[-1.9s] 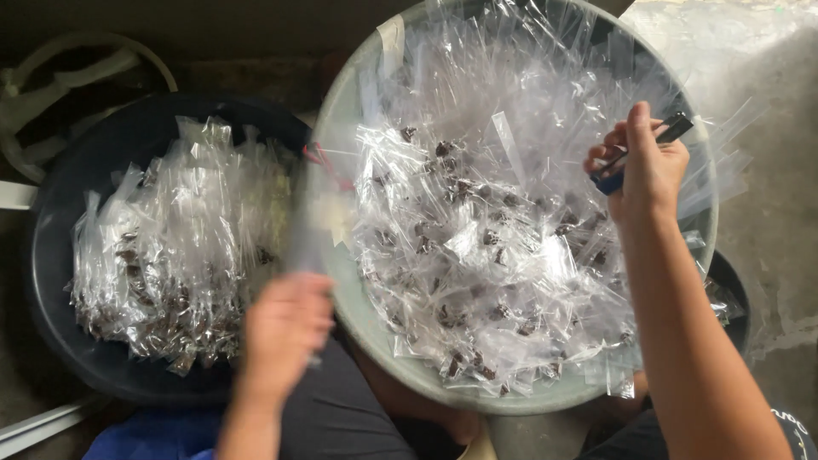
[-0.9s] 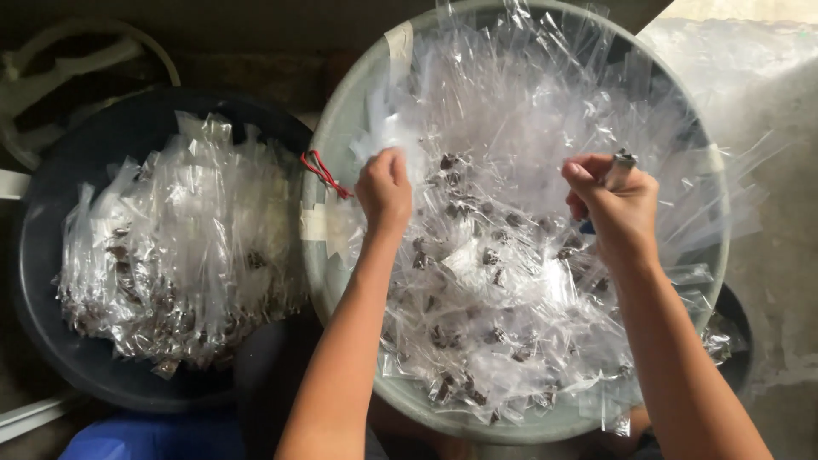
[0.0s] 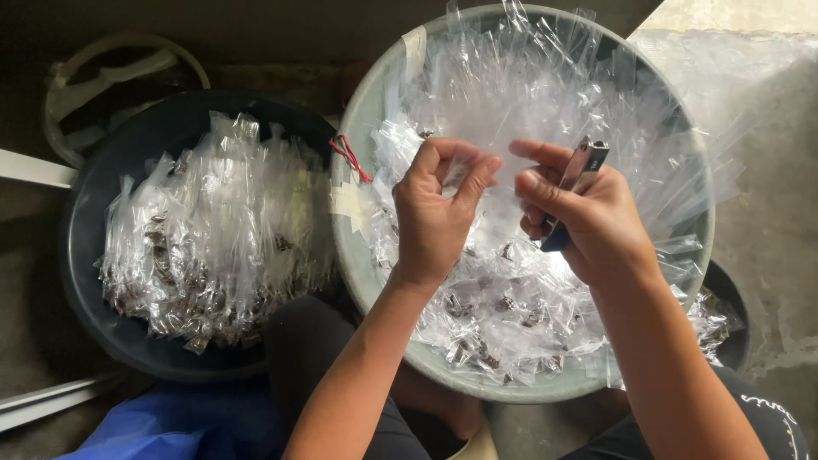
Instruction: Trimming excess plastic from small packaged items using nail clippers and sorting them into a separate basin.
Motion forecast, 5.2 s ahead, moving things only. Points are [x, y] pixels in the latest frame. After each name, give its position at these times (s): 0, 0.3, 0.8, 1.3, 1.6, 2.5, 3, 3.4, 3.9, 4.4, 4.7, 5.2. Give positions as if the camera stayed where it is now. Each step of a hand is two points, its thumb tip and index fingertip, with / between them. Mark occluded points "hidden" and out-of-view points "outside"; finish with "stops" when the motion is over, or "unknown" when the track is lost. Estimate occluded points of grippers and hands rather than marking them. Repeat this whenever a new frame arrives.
small metal stapler-like clipper with blue tip: [575, 185] [598, 169] [588, 167] [533, 192] [536, 173] [429, 130] [522, 133] [588, 155] [581, 165] [722, 122] [621, 163] [559, 171]
bunch of clear plastic packets: [479, 172] [508, 190] [508, 184] [483, 181] [498, 212] [238, 233] hidden hidden hidden hidden hidden hidden
bunch of clear plastic packets: hidden hidden hidden hidden hidden hidden [406, 112] [453, 120] [495, 181] [446, 190] [455, 174] [484, 187]
left hand: [497, 160]/[479, 159] [484, 165]/[487, 171] [497, 208]/[506, 181] [479, 187]/[486, 216] [510, 221]/[504, 246] [279, 236]/[277, 217] [400, 130]/[398, 131] [467, 115]/[463, 115] [489, 181]/[479, 174] [453, 191]/[453, 191] [465, 176]/[462, 174] [478, 191]/[483, 182]
right hand: [517, 179]/[518, 156] [537, 157]/[546, 153] [523, 185]/[540, 204] [507, 158]/[498, 152] [540, 113]/[520, 171] [419, 136]/[421, 114] [496, 132]/[493, 126] [527, 147]/[532, 137] [529, 147]/[532, 138] [776, 39]/[746, 43] [563, 174]/[557, 144] [501, 187]/[501, 187]

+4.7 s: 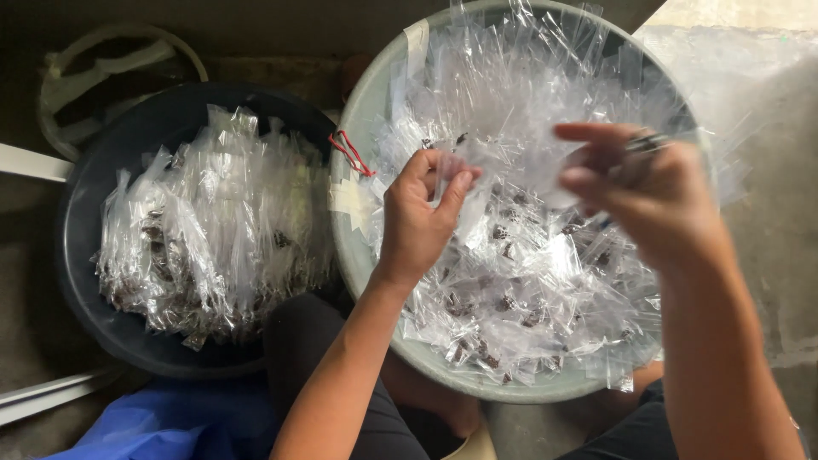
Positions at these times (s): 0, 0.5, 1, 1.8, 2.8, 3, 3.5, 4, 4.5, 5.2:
small metal stapler-like clipper with blue tip: [629, 166] [566, 173] [584, 177] [558, 169] [604, 158] [698, 165] [622, 128] [676, 137] [646, 134] [615, 147]
bunch of clear plastic packets: [460, 176] [490, 190] [496, 189] [486, 197] [483, 247] [180, 196] [219, 199] hidden hidden hidden
bunch of clear plastic packets: hidden hidden hidden hidden hidden hidden hidden [529, 93] [512, 95] [521, 139]
left hand: [468, 176]/[466, 174] [482, 192]/[488, 184] [463, 175]/[452, 174] [498, 222]/[512, 219] [432, 293]/[441, 307] [202, 260]/[206, 266] [321, 156]/[309, 127] [530, 100]/[526, 104] [527, 92]/[522, 91] [500, 113]/[498, 125]
right hand: [569, 176]/[564, 145] [506, 188]/[505, 188] [518, 187]/[528, 179] [494, 185]/[507, 193] [620, 102]/[577, 161] [678, 128]/[681, 149] [587, 121]/[604, 126] [644, 120]/[652, 111] [589, 128]/[578, 103] [558, 141]/[560, 150]

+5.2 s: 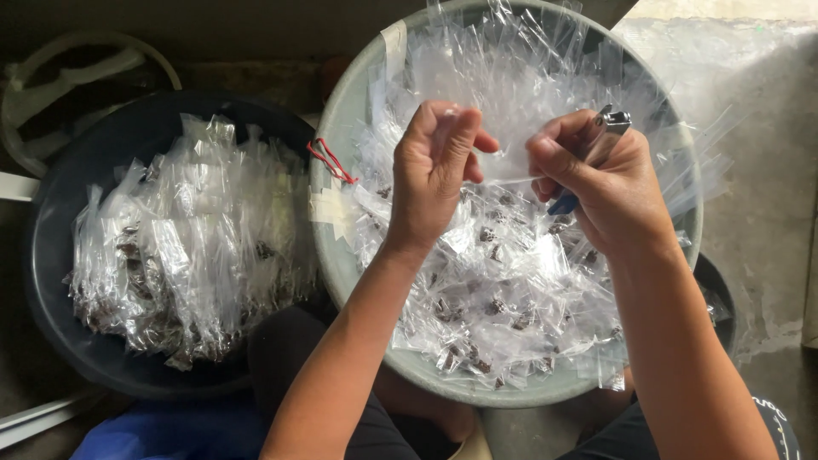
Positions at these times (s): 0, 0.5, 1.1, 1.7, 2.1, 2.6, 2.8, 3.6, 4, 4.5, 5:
small metal stapler-like clipper with blue tip: [594, 153] [633, 143] [592, 154] [582, 172] [571, 180] [658, 161] [657, 173] [688, 224] [689, 220] [639, 256] [660, 255]
bunch of clear plastic packets: [498, 147] [496, 160] [508, 159] [494, 173] [498, 197] [535, 168] [530, 186] [547, 241] [591, 212] [557, 262] [554, 268]
left hand: [474, 121]/[474, 133] [522, 178]/[498, 154] [523, 190]/[498, 166] [457, 157]/[463, 150] [492, 194]/[467, 188] [470, 206]/[468, 215] [457, 176]/[457, 171] [479, 269]/[476, 266] [422, 166]/[421, 169] [553, 258]/[547, 244] [543, 289]/[540, 316]
right hand: [537, 148]/[539, 156] [602, 102]/[597, 100] [541, 142]/[545, 130] [526, 188]/[530, 186] [511, 198]/[506, 191] [597, 149]/[607, 156] [580, 176]/[591, 176] [617, 220]/[627, 210] [618, 210]/[625, 211] [570, 259]/[576, 279] [599, 250]/[590, 215]

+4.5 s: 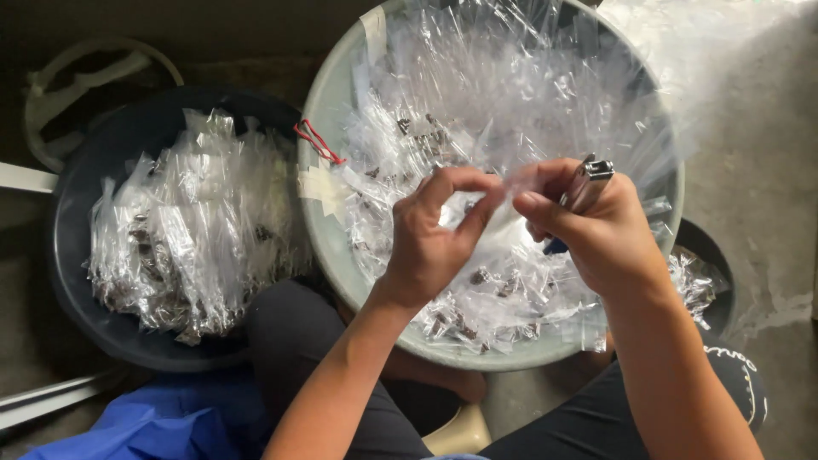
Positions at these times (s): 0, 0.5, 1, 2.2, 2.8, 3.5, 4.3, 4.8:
small metal stapler-like clipper with blue tip: [582, 194] [602, 193] [515, 189] [684, 194] [716, 160] [645, 125] [571, 141] [582, 126]
bunch of clear plastic packets: [506, 204] [510, 215] [482, 232] [195, 249] hidden hidden hidden hidden
bunch of clear plastic packets: hidden hidden hidden hidden hidden [496, 62] [484, 138] [511, 130]
left hand: [500, 199]/[492, 185] [501, 235]/[505, 265] [487, 241]/[488, 265] [207, 266]/[170, 271] [461, 94]/[456, 68] [514, 67]/[493, 59] [458, 100]/[457, 91] [496, 132]/[497, 90]
right hand: [520, 202]/[528, 222] [546, 192]/[539, 162] [513, 141]/[494, 184] [648, 172]/[659, 183] [675, 147]/[693, 161] [586, 129]/[584, 123] [527, 131]/[526, 137] [529, 120]/[534, 114]

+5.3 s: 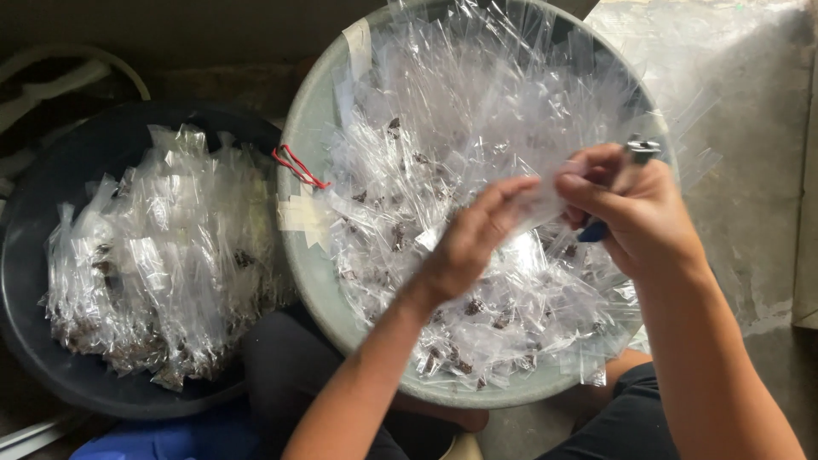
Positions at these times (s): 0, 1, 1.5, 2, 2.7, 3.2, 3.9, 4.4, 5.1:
small metal stapler-like clipper with blue tip: [624, 181] [625, 195] [599, 181] [604, 177] [539, 195] [533, 178] [549, 160] [558, 117] [582, 138]
bunch of clear plastic packets: [539, 204] [532, 192] [504, 201] [519, 216] [481, 198] [497, 242] [153, 271] hidden hidden
left hand: [525, 221]/[542, 210] [505, 167]/[490, 157] [478, 183]/[484, 168] [491, 231]/[518, 188] [479, 198]/[485, 226] [487, 260]/[500, 284] [184, 295]/[148, 287] [406, 109]/[377, 88] [459, 98]/[443, 78]
right hand: [566, 185]/[571, 186] [575, 204]/[562, 167] [534, 183]/[547, 197] [543, 191]/[544, 180] [518, 150]/[497, 151] [527, 124]/[517, 181] [524, 159]/[526, 161] [529, 110]/[537, 109] [524, 128]/[526, 131]

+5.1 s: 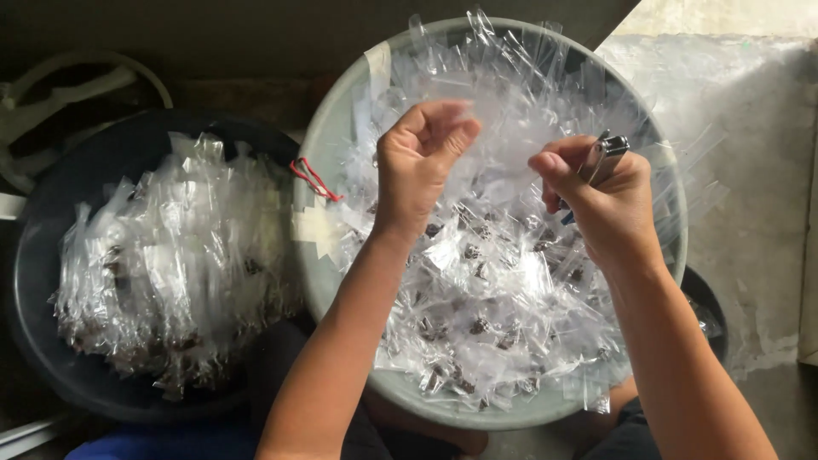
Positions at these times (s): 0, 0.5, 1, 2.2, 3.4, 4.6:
small metal stapler-like clipper with blue tip: [596, 169] [577, 170] [578, 182] [560, 171] [557, 177] [557, 189]
bunch of clear plastic packets: [467, 115] [472, 163] [484, 170] [479, 177] [481, 205] [490, 210]
left hand: [477, 125]/[462, 105] [474, 162]/[466, 158] [476, 165]/[459, 154] [459, 184]/[462, 147] [476, 211]/[489, 203] [483, 219]/[496, 251]
right hand: [539, 156]/[540, 159] [514, 160]/[520, 158] [523, 166]/[527, 146] [502, 171]/[511, 161] [501, 189]/[504, 169] [507, 175]/[514, 166]

